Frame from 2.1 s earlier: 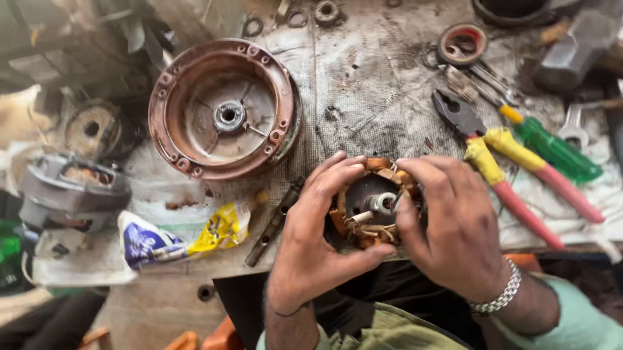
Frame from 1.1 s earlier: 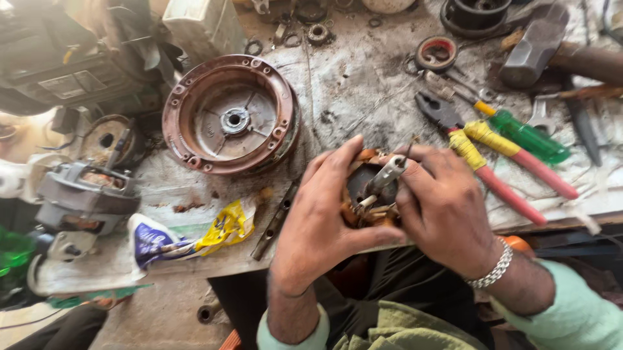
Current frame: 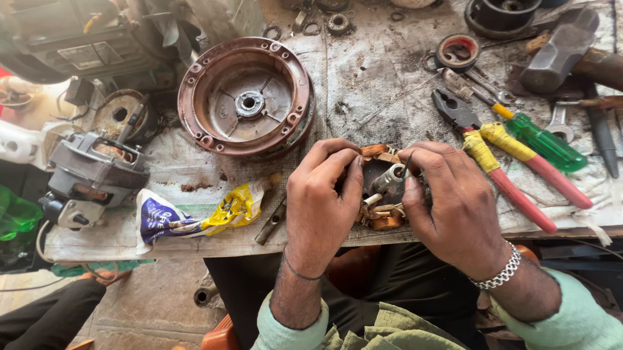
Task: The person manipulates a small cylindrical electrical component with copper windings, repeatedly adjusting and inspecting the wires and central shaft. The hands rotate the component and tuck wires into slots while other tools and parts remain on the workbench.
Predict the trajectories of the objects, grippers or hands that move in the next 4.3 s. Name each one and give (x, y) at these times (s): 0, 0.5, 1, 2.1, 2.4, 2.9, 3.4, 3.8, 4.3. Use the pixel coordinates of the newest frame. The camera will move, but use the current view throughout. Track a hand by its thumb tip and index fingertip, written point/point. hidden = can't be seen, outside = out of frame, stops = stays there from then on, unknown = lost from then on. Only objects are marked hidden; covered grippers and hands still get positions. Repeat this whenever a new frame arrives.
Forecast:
left hand: (359, 161)/(358, 153) (351, 156)/(355, 152) (352, 184)/(347, 143) (347, 170)/(338, 141) (342, 169)/(334, 138) (344, 176)/(335, 140) (375, 192)/(356, 141) (390, 228)/(374, 138) (386, 230)/(375, 140)
right hand: (411, 181)/(407, 152) (410, 179)/(411, 150) (429, 169)/(425, 148) (423, 173)/(423, 152) (423, 174)/(422, 153) (425, 174)/(424, 153) (427, 177)/(419, 143) (406, 166)/(408, 146) (409, 170)/(407, 154)

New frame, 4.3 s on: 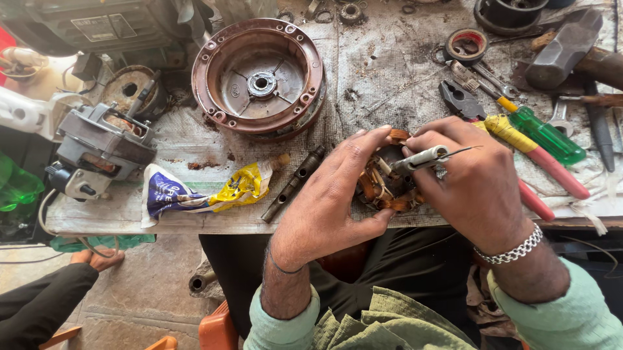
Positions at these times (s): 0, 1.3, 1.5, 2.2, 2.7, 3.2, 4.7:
left hand: (387, 217)/(381, 127) (395, 207)/(384, 121) (394, 208)/(382, 121) (392, 208)/(382, 119) (392, 209)/(385, 120) (400, 219)/(394, 177) (369, 220)/(381, 205)
right hand: (412, 160)/(411, 143) (425, 166)/(409, 140) (426, 175)/(415, 148) (442, 187)/(413, 162) (428, 180)/(414, 161) (422, 196)/(411, 178) (404, 224)/(399, 206)

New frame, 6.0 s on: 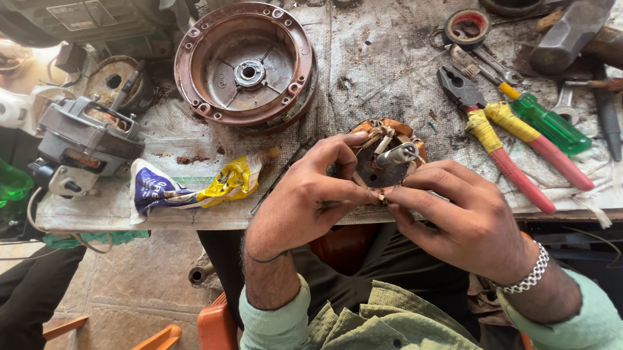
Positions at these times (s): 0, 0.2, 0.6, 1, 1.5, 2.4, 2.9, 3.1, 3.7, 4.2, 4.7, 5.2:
left hand: (351, 211)/(376, 197) (355, 213)/(366, 190) (356, 213)/(370, 182) (360, 213)/(376, 186) (361, 215)/(371, 183) (353, 209)/(367, 192) (357, 216)/(367, 179) (353, 210)/(363, 187) (350, 205)/(358, 191) (348, 205)/(359, 184) (352, 211)/(379, 194) (348, 209)/(366, 174)
right hand: (397, 213)/(392, 191) (402, 223)/(388, 201) (399, 218)/(388, 196) (395, 221)/(385, 200) (394, 225)/(381, 201) (392, 216)/(390, 198) (385, 217)/(384, 198) (387, 216)/(385, 199) (383, 211)/(390, 179) (382, 211)/(385, 187) stops

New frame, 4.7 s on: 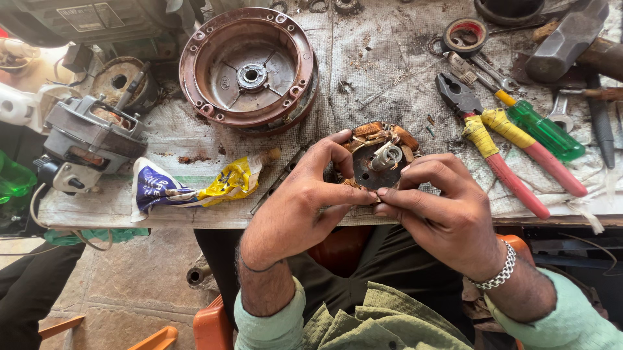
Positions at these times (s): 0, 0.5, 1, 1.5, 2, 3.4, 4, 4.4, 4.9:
left hand: (350, 213)/(377, 197) (346, 211)/(364, 177) (354, 211)/(362, 193) (350, 210)/(356, 201) (351, 210)/(357, 199) (339, 158)/(342, 139) (338, 157)/(345, 135) (338, 153)/(344, 135) (344, 153)/(342, 139)
right hand: (383, 211)/(383, 192) (380, 213)/(384, 192) (380, 213)/(376, 197) (379, 219)/(373, 208) (377, 219)/(373, 208) (368, 219)/(410, 147) (365, 219)/(405, 144) stops

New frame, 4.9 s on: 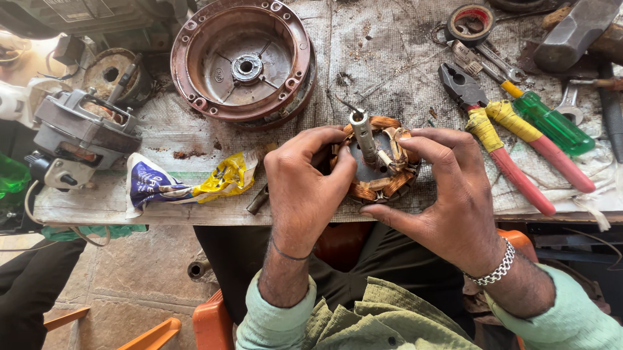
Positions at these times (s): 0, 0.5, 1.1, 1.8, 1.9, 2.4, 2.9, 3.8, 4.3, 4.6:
left hand: (344, 148)/(341, 132) (343, 147)/(342, 129) (331, 145)/(332, 120) (341, 154)/(347, 138) (342, 153)/(347, 137) (347, 157)/(345, 133) (374, 158)/(370, 125) (371, 154)/(369, 122) (369, 155)/(375, 122) (379, 161)/(379, 129)
right hand: (367, 212)/(406, 138) (366, 213)/(406, 138) (366, 214)/(406, 140) (367, 212)/(407, 139) (368, 211)/(408, 140) (374, 211)/(414, 141) (384, 196)/(401, 157) (401, 187)/(404, 171) (405, 188)/(406, 163) (405, 195)/(406, 174)

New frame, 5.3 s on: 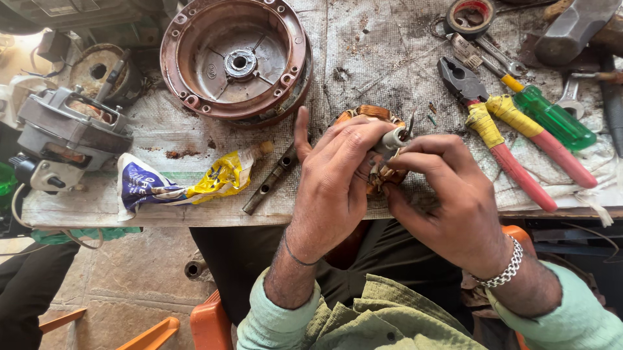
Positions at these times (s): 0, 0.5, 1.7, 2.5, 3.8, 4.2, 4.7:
left hand: (357, 160)/(388, 132) (372, 155)/(381, 126) (371, 193)/(378, 168) (384, 177)/(379, 172) (378, 182)/(375, 170) (381, 175)/(372, 175) (383, 176)/(370, 180)
right hand: (392, 190)/(396, 160) (390, 193)/(387, 166) (385, 187)/(412, 161) (403, 181)/(410, 159) (399, 180)/(409, 160) stops

